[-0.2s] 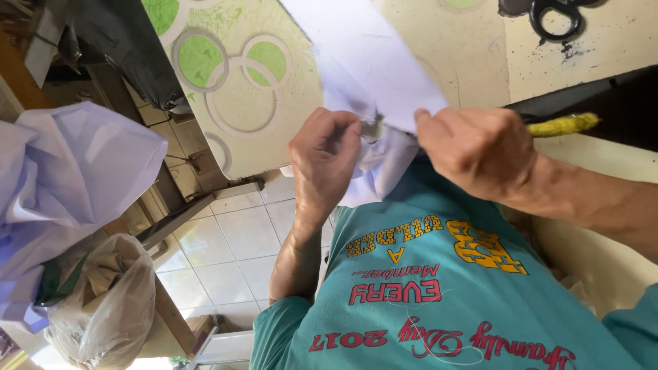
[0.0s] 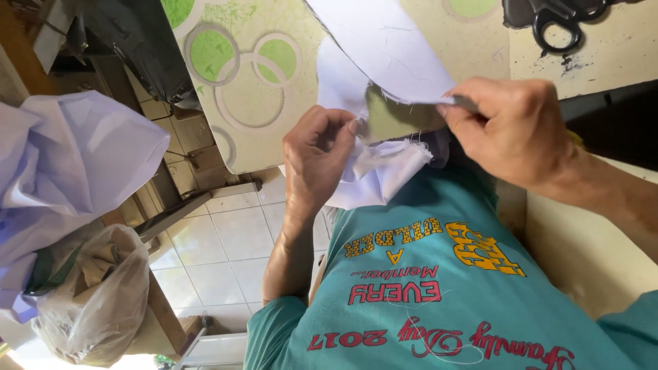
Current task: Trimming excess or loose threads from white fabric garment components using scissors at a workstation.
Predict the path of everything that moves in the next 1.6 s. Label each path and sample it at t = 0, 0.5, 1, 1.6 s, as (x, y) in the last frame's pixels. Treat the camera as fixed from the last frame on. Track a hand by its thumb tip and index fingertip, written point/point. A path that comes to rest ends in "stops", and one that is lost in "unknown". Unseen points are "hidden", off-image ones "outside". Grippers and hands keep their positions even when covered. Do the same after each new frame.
white fabric strip: (378, 43) (352, 8) (351, 41) (309, 156)
scissors with yellow-wrapped handle: (473, 106) (511, 106) (519, 111) (479, 160)
left hand: (352, 125)/(355, 130) (324, 109)/(321, 93) (298, 137)/(279, 118) (215, 182)/(172, 147)
right hand: (450, 104)/(449, 104) (455, 57)/(476, 68) (480, 84)/(485, 82) (459, 142)/(453, 125)

